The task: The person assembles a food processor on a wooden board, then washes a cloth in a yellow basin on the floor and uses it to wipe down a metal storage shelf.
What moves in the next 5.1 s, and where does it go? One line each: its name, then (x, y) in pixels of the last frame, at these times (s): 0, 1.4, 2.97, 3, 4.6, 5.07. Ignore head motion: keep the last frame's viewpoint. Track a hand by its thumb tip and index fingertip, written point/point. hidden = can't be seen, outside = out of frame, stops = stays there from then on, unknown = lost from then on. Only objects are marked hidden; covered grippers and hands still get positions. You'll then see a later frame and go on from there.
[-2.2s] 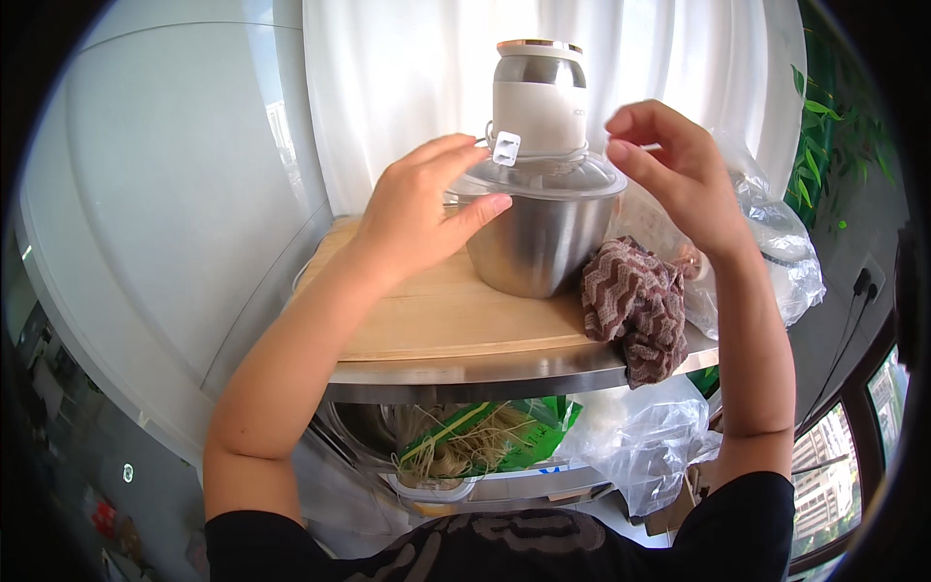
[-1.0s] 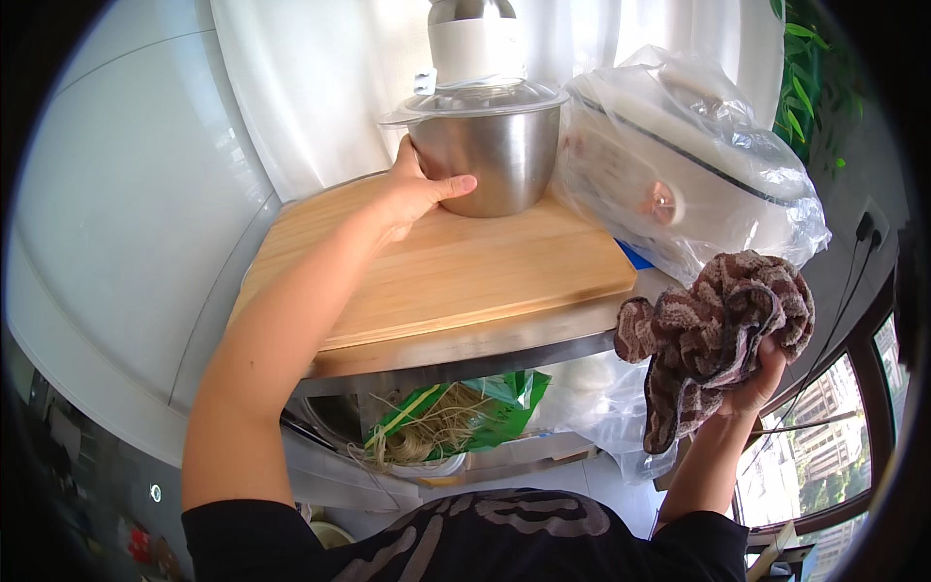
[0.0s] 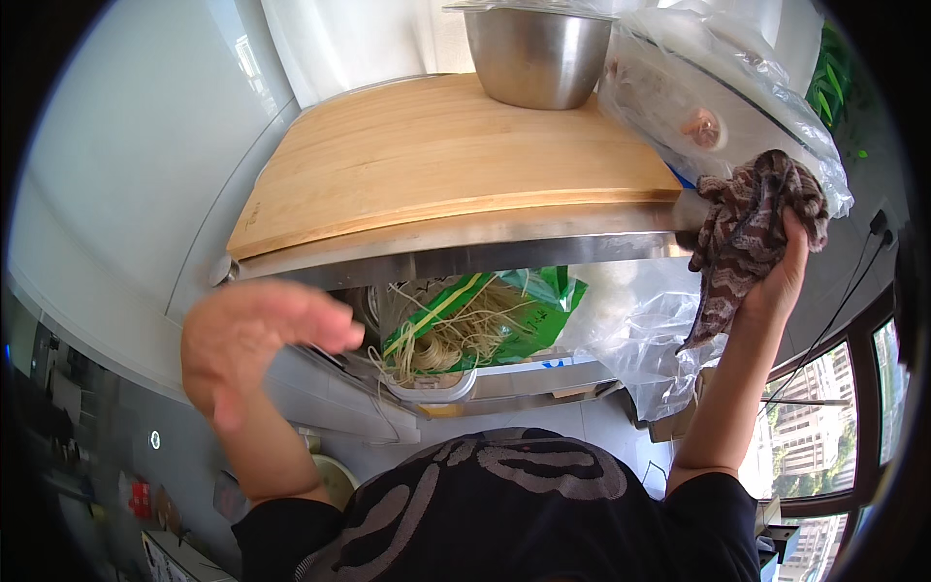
brown zigzag cloth: (752, 233) (565, 374) (602, 445) (598, 444) (441, 517) (397, 531)
large steel basin: (386, 313) (390, 322) (407, 499) (402, 505) outside outside
green noodle packet: (477, 317) (472, 316) (448, 481) (443, 487) outside outside
left hand: (247, 401)/(308, 281) (385, 353)/(386, 354) (420, 545)/(417, 541) (419, 550)/(417, 546) outside outside
right hand: (789, 213)/(784, 191) (606, 319)/(571, 311) (596, 364)/(563, 375) (590, 366)/(558, 377) (394, 504)/(398, 520) (370, 513)/(374, 525)

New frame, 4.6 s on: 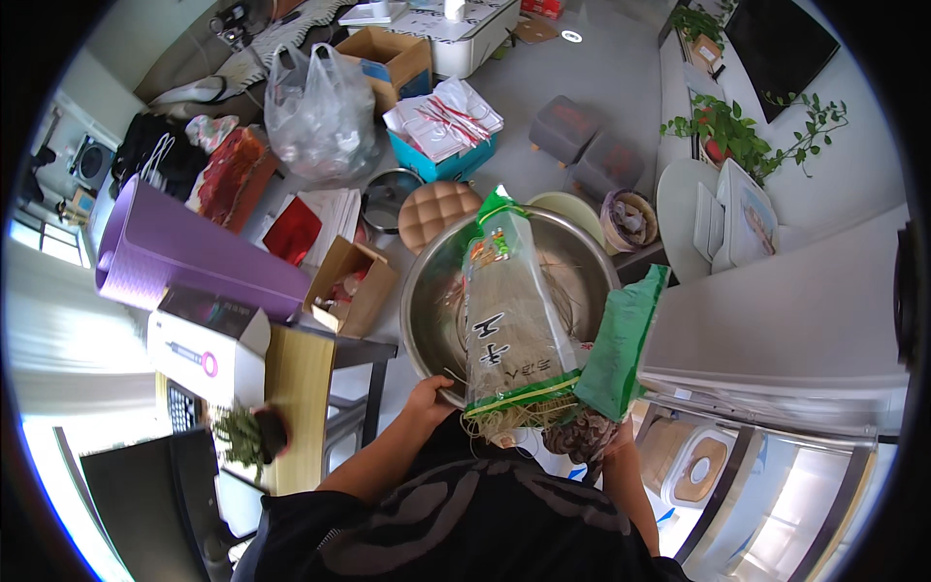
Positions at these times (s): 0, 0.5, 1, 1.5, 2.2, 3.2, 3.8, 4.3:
brown zigzag cloth: (582, 436) (566, 365) (571, 354) (564, 354) (618, 377) (587, 580) (600, 558) (634, 547)
large steel basin: (509, 308) (453, 208) (447, 203) (445, 196) stops
green noodle packet: (531, 327) (470, 208) (466, 205) (477, 197) stops
clear plastic bag of white food: outside outside outside outside outside (670, 563) (690, 513) (694, 502)
left hand: (449, 381)/(458, 367) (424, 297)/(424, 295) (423, 270)/(422, 268) (407, 271)/(410, 285) (617, 307)/(617, 320) (637, 544)/(612, 532) (714, 418)/(703, 426) (675, 438)/(677, 433)
right hand: (615, 391)/(592, 384) (591, 336)/(570, 328) (601, 336)/(584, 325) (596, 336)/(580, 325) (647, 396)/(643, 372) outside (615, 574)/(632, 542) (658, 567)/(662, 552)

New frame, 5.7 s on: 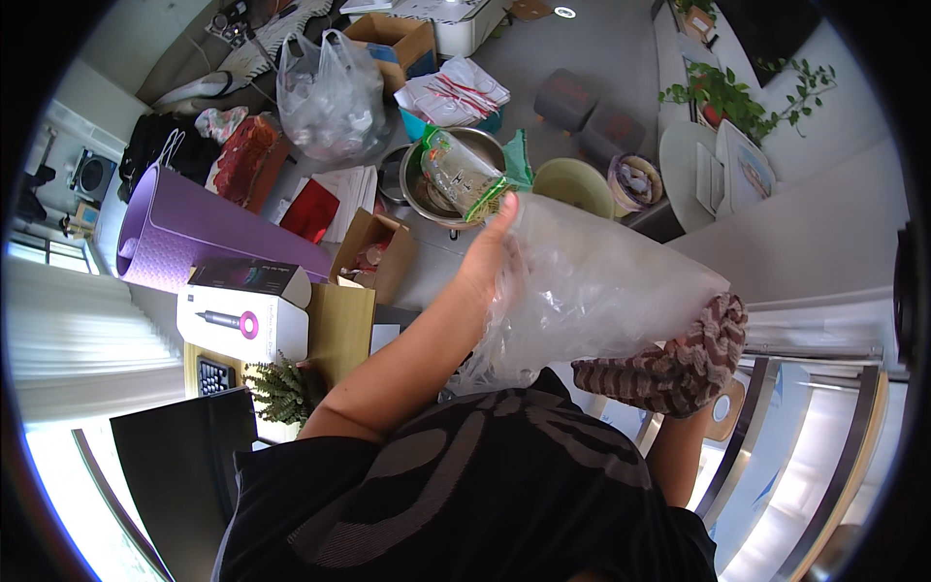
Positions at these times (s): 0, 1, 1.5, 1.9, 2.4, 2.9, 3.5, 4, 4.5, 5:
brown zigzag cloth: (676, 367) (465, 137) (488, 185) (544, 187) (571, 191) (558, 199) (561, 193) (552, 208) (548, 199) (555, 183)
clear plastic bag of white food: (589, 288) (457, 115) (445, 167) (457, 167) stops
left hand: (508, 194)/(543, 224) (419, 146)/(426, 136) (412, 201)/(419, 205) (419, 179)/(402, 183) (553, 203)/(548, 195) (536, 194)/(536, 198) (544, 184)/(542, 184) (543, 209)/(536, 199) (557, 210)/(553, 221) (559, 194)/(561, 197)
right hand: (715, 324)/(700, 298) (453, 126)/(448, 120) (478, 174)/(477, 175) (562, 174)/(548, 175) (590, 185)/(584, 185) (591, 204)/(600, 207) (581, 198)/(578, 205) (579, 219)/(578, 203) (573, 218)/(570, 214) (557, 194)/(559, 197)

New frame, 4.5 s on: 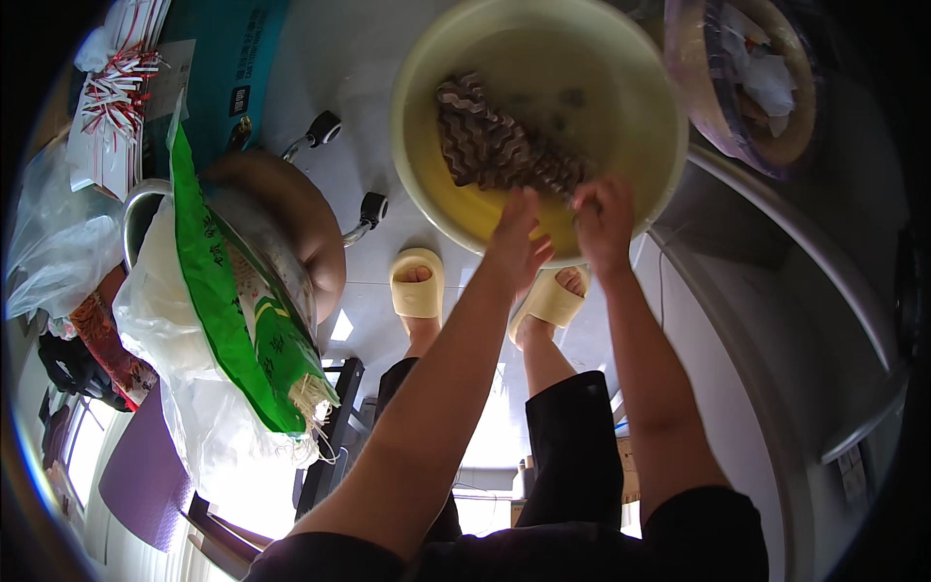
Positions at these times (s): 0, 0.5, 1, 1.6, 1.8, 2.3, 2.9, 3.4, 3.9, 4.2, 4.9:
brown zigzag cloth: (505, 145) (511, 126) (492, 143) (563, 262) (592, 320) (614, 267) (606, 254) (637, 242) (682, 397) (687, 258) (649, 207)
left hand: (536, 192)/(533, 197) (536, 152)/(543, 162) (558, 234)/(547, 231) (518, 153)/(579, 183) (565, 207)/(586, 206) (561, 271)/(633, 225) (627, 337)/(549, 221) (656, 247)/(642, 223) (718, 402)/(707, 338) (710, 328)/(646, 271) (653, 292)/(603, 242)
right hand: (590, 206)/(579, 199) (516, 206)/(529, 210) (522, 176)/(531, 183) (548, 354)/(577, 320) (598, 447)/(648, 409) (648, 210)/(594, 179) (602, 139)/(605, 159) (692, 114)/(630, 121) (763, 145)/(743, 176) (666, 164)/(673, 168) (646, 162)/(640, 153)

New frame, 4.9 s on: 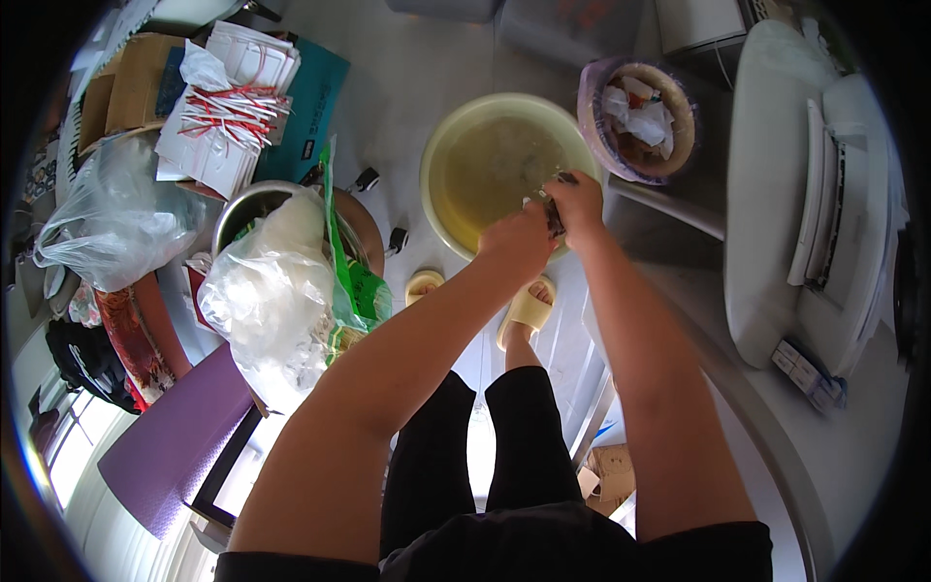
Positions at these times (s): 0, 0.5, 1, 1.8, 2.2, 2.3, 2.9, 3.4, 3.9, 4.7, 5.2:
brown zigzag cloth: (553, 208) (583, 318) outside outside outside outside outside outside (720, 578) outside (739, 557)
left hand: (556, 242)/(530, 225) (585, 387)/(545, 277) (515, 558)/(519, 462) outside outside outside outside outside (770, 578)/(770, 570) outside outside/(731, 566)
right hand: (552, 188)/(551, 185) (654, 305)/(642, 239) outside outside outside outside outside outside (728, 574)/(737, 567) outside (734, 568)/(743, 557)

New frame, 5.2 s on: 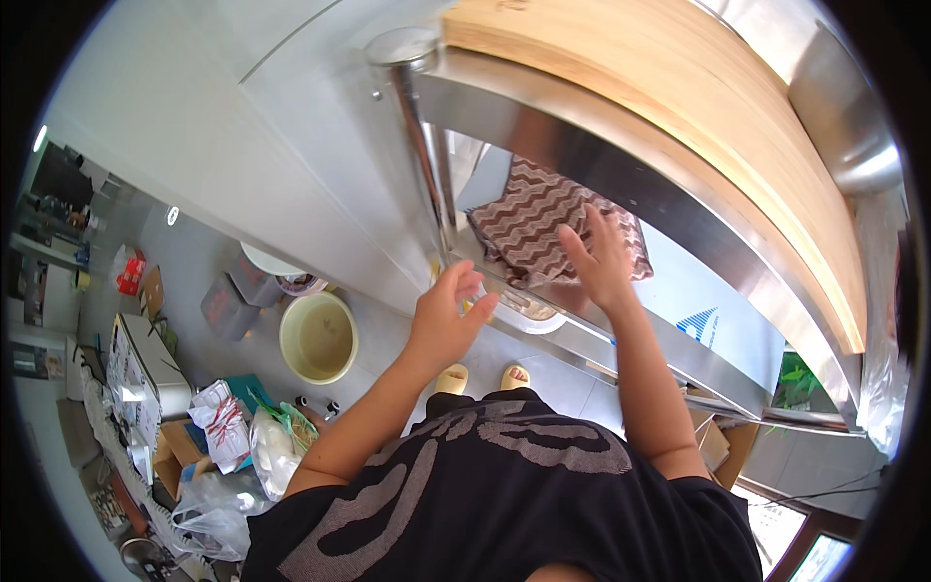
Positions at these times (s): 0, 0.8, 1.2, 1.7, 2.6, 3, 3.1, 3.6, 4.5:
brown zigzag cloth: (553, 226) (529, 171) (609, 267) (710, 472) (604, 271) (739, 357) (741, 365) (755, 407) (755, 255)
left hand: (489, 298)/(466, 263) (445, 349)/(442, 337) (452, 324)/(453, 312) (503, 320)/(506, 313) (488, 298)/(494, 275) (500, 272)/(490, 265) (502, 268)/(489, 262) (624, 306)/(633, 273) (762, 278)/(764, 245)
right hand: (563, 232)/(594, 206) (535, 143)/(538, 134) (630, 242)/(645, 231) (728, 474)/(724, 472) (638, 227)/(648, 213) (739, 336)/(752, 337) (737, 348)/(750, 350) (739, 402)/(749, 401) (685, 415)/(693, 413)

